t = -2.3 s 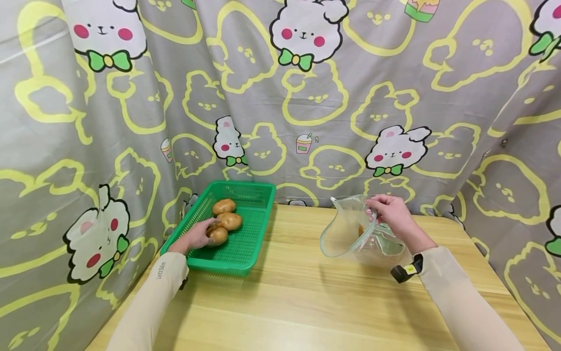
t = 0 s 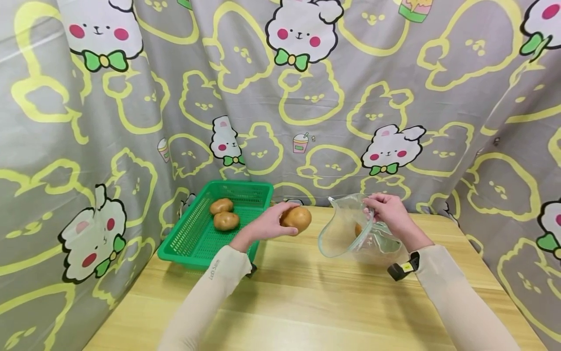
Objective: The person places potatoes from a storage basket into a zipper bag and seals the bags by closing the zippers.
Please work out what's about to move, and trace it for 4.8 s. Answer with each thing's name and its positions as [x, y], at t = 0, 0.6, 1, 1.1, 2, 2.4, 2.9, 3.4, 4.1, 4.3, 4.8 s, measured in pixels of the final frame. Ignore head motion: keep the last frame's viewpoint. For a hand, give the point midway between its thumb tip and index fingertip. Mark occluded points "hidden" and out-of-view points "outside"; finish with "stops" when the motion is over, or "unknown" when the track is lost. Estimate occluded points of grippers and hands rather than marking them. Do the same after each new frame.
brown potato: [296, 219] [336, 229] [342, 235] [345, 236] hidden hidden hidden hidden hidden hidden hidden
left hand: [300, 219] [338, 227] [346, 236] [349, 237] [330, 219] [285, 200] [244, 206] [234, 214] [232, 220] [234, 221] [236, 227]

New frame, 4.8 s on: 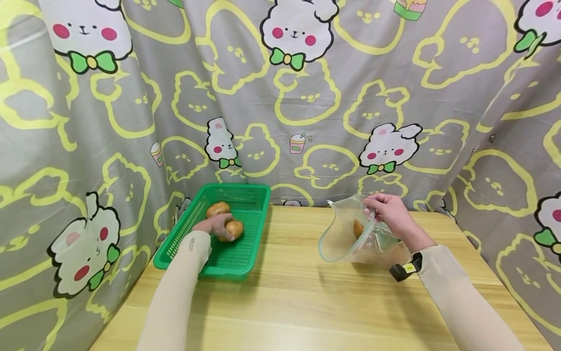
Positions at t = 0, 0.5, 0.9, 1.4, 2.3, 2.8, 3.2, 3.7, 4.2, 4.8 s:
brown potato: [232, 230] [242, 211] [267, 206] [308, 217] [342, 237] [347, 249] stops
left hand: [234, 231] [246, 214] [270, 205] [312, 216] [340, 233] [321, 224] [269, 208] [239, 212] [225, 216] [222, 216]

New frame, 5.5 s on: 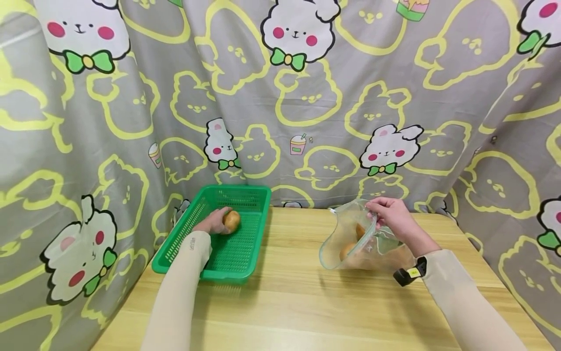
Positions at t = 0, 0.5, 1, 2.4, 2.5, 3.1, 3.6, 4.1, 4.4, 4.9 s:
brown potato: [231, 221] [236, 227] [244, 231] [321, 229] [328, 232] [351, 235] [356, 241] [342, 254] [346, 256] [350, 248]
left hand: [230, 221] [236, 230] [244, 233] [324, 231] [330, 233] [353, 234] [348, 228] [343, 219] [341, 216] [329, 195]

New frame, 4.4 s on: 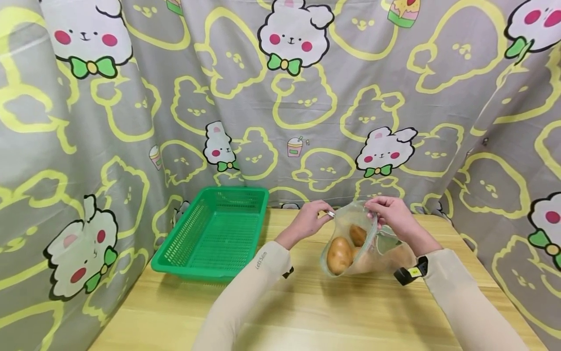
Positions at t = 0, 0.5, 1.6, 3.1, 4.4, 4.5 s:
clear zipper bag: [362, 240] [352, 233] [318, 215] [329, 224] [335, 227] [334, 227]
brown potato: [340, 254] [344, 247] [316, 220] hidden hidden hidden
left hand: [336, 216] [324, 195] [295, 173] [280, 176] [302, 177] [302, 177]
right hand: [367, 206] [365, 205] [343, 249] [391, 170] [310, 174] [308, 174]

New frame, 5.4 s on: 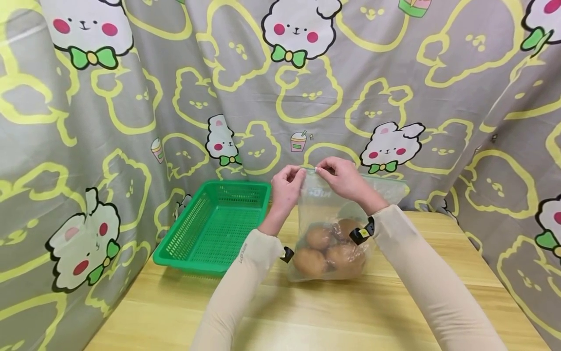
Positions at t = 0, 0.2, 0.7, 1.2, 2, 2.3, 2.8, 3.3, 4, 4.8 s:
left hand: [306, 170] [304, 170] [299, 170] [295, 170] [293, 171] [294, 173] [296, 165] [305, 183] [309, 232] [307, 224]
right hand: [317, 170] [323, 171] [344, 172] [363, 173] [394, 176] [405, 179] [401, 170] [382, 188] [362, 224] [354, 215]

